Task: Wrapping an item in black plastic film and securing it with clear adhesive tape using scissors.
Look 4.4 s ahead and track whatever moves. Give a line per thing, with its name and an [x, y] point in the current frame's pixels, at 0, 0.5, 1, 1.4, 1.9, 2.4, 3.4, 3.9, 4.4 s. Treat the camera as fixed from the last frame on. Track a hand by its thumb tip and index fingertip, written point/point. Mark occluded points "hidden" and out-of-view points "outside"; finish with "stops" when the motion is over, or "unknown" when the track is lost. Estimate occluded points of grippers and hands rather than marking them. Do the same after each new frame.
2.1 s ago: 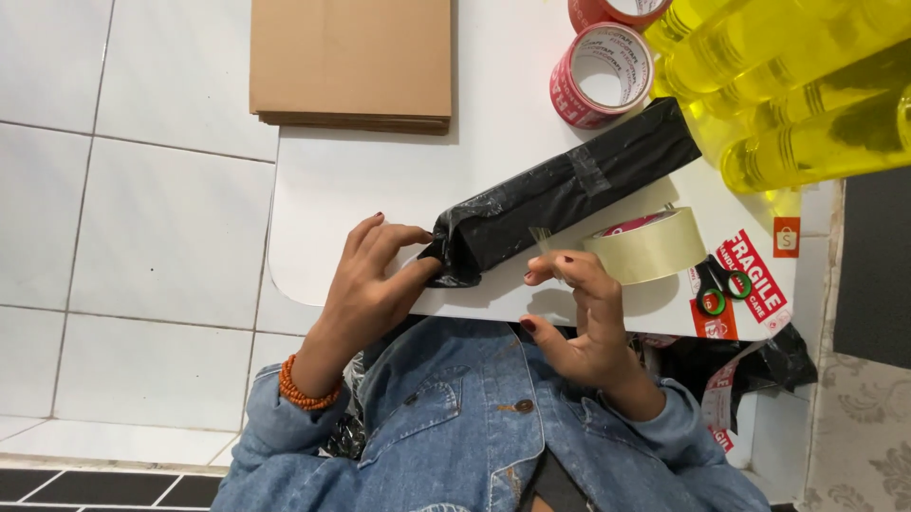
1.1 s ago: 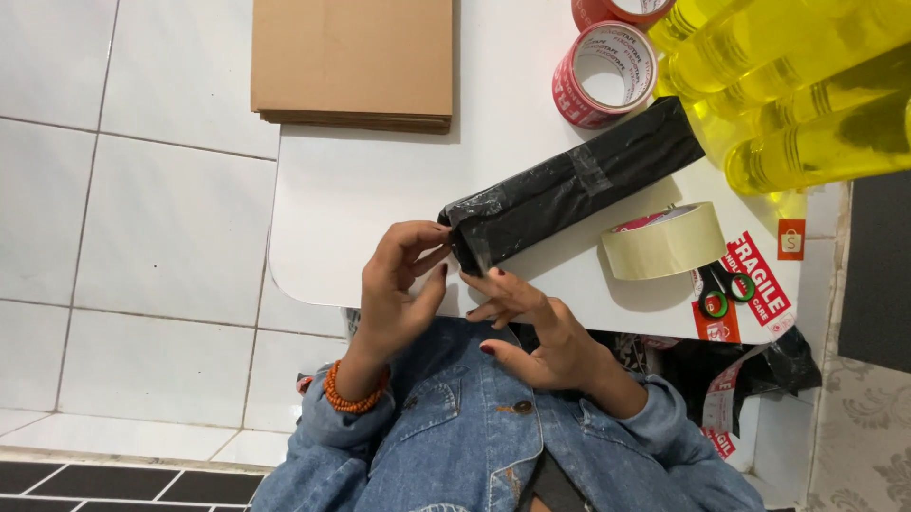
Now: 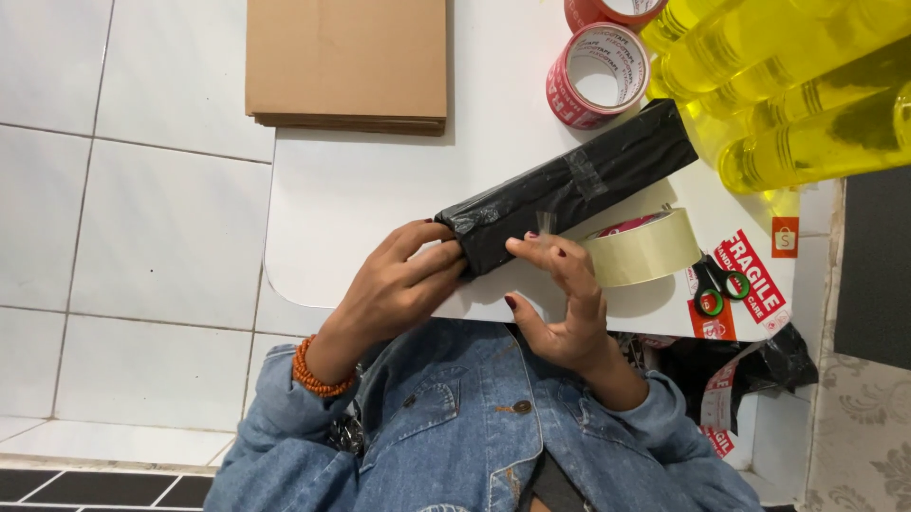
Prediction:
long box wrapped in black plastic: [567, 188] [572, 185] [601, 184] stops
small strip of clear tape: [547, 223] [557, 228] [585, 241] [561, 242] [554, 240] [554, 237] [561, 252] hidden hidden
left hand: [464, 265]/[467, 261] [456, 252]/[451, 264] [518, 280]/[512, 290] [513, 268]/[501, 276] [482, 288]/[483, 266] [489, 275]/[499, 282] [516, 271]/[509, 287] stops
right hand: [504, 289]/[543, 253] [516, 295]/[559, 255] [524, 312]/[585, 267] [508, 286]/[562, 266] [510, 271]/[560, 261] [507, 269]/[560, 258] [531, 304]/[570, 268] [519, 289]/[521, 310] [529, 269]/[522, 297]

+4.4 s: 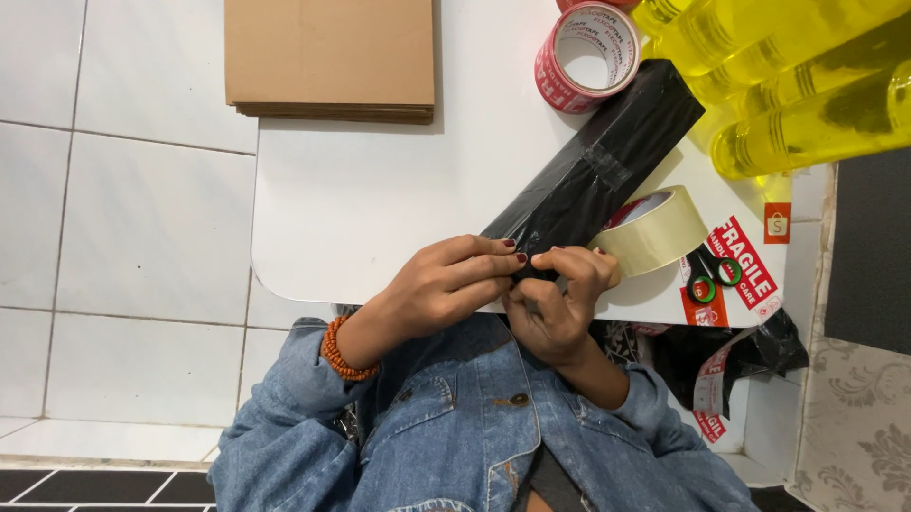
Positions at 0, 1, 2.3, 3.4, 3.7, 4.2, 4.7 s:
small strip of clear tape: hidden [517, 318] [516, 339] [483, 301] [480, 291] [490, 290] [500, 286]
left hand: [512, 270]/[507, 282] [475, 281]/[500, 285] [503, 333]/[505, 333] [486, 272]/[483, 275] [472, 285]/[485, 278] [496, 279]/[492, 282] [494, 273]/[497, 279]
right hand: [524, 264]/[518, 293] [519, 325]/[534, 314] [525, 348]/[531, 340] [480, 291]/[501, 316] [484, 287]/[507, 304] [493, 284]/[510, 292] [503, 285]/[511, 289]

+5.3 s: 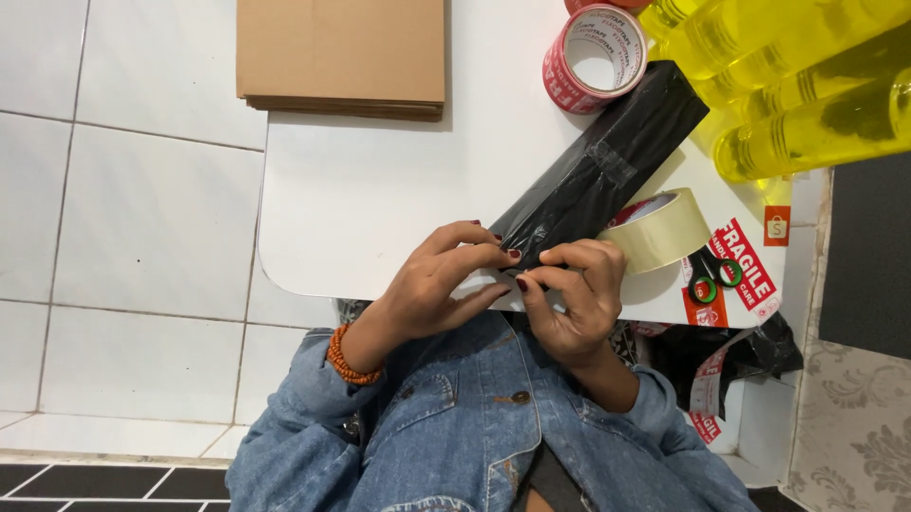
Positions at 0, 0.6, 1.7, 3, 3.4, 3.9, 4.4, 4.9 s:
roll of clear tape: [653, 230] [653, 230] [653, 230] [653, 230] [653, 230] [654, 247] [631, 266] [597, 329]
small strip of clear tape: [512, 274] [516, 271] [523, 263] [536, 241] hidden hidden hidden hidden
left hand: [506, 281]/[508, 255] [511, 276]/[507, 248] [522, 255]/[511, 229] [522, 250]/[519, 229] [554, 293]/[565, 254] [532, 290]/[557, 255] [523, 283]/[552, 248] [587, 412]/[603, 286]
right hand: [519, 272]/[526, 277] [524, 270]/[530, 276] [532, 257]/[540, 269] [553, 221]/[569, 221] [589, 242]/[602, 221] [630, 296]/[684, 199] [640, 291]/[683, 233] [638, 318]/[628, 260]

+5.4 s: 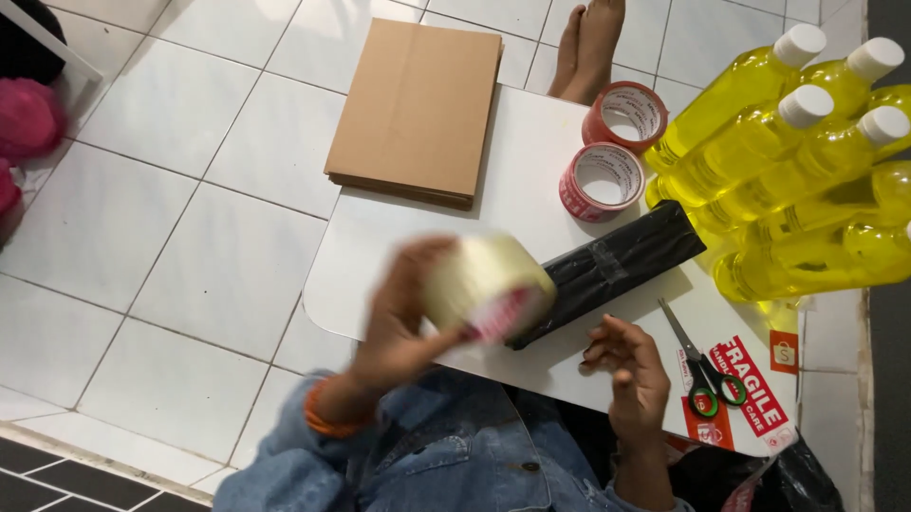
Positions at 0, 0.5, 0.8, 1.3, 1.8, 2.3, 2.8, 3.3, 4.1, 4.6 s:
long box wrapped in black plastic: [598, 270] [598, 270] [598, 270] [598, 270] [600, 286] [575, 297] [561, 305] [560, 306] [555, 307] [552, 303]
roll of clear tape: [487, 289] [413, 77] [424, 109] [433, 115] stops
left hand: [475, 339]/[452, 241] [439, 135]/[459, 80] [451, 157]/[465, 109] [530, 342]/[523, 243] [511, 332]/[538, 271] [515, 349]/[513, 253] [504, 281]/[489, 220] [496, 280]/[484, 225] [493, 279]/[481, 231] [462, 295]/[461, 291]
right hand: [623, 372]/[608, 321] [579, 353]/[591, 318] [581, 358]/[589, 323] [581, 352]/[587, 327] [603, 354]/[605, 335] [673, 338]/[722, 299] [650, 364]/[681, 312] [672, 368]/[686, 325] [626, 369]/[665, 334] [644, 368]/[654, 355]

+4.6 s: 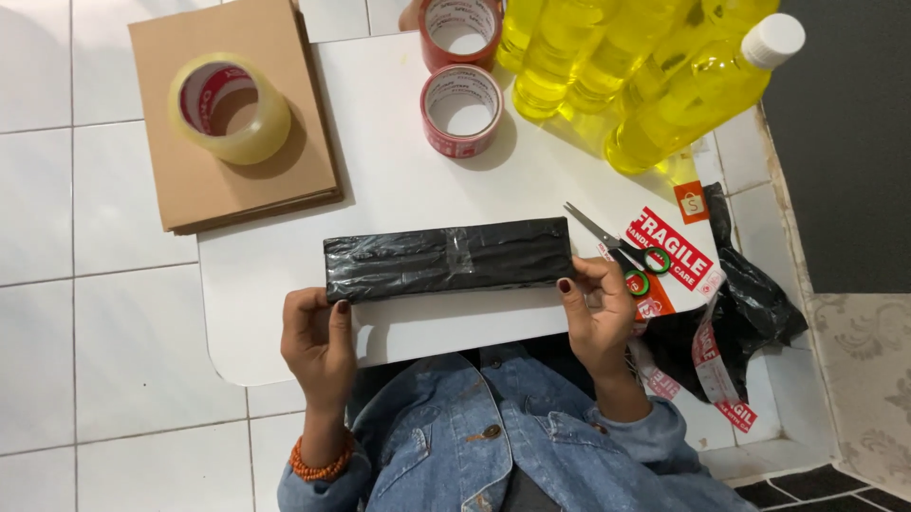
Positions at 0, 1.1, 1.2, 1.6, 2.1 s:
long box wrapped in black plastic: [448, 259] [440, 270] [440, 270] [421, 265] [454, 275]
left hand: [347, 302]/[342, 300] [325, 302]/[298, 251] [327, 296]/[302, 246] [338, 280]/[319, 249] [347, 285]/[332, 241]
right hand: [564, 280]/[572, 261] [572, 288]/[595, 231] [592, 296]/[606, 248] [843, 299]/[839, 292] [778, 306]/[779, 307]

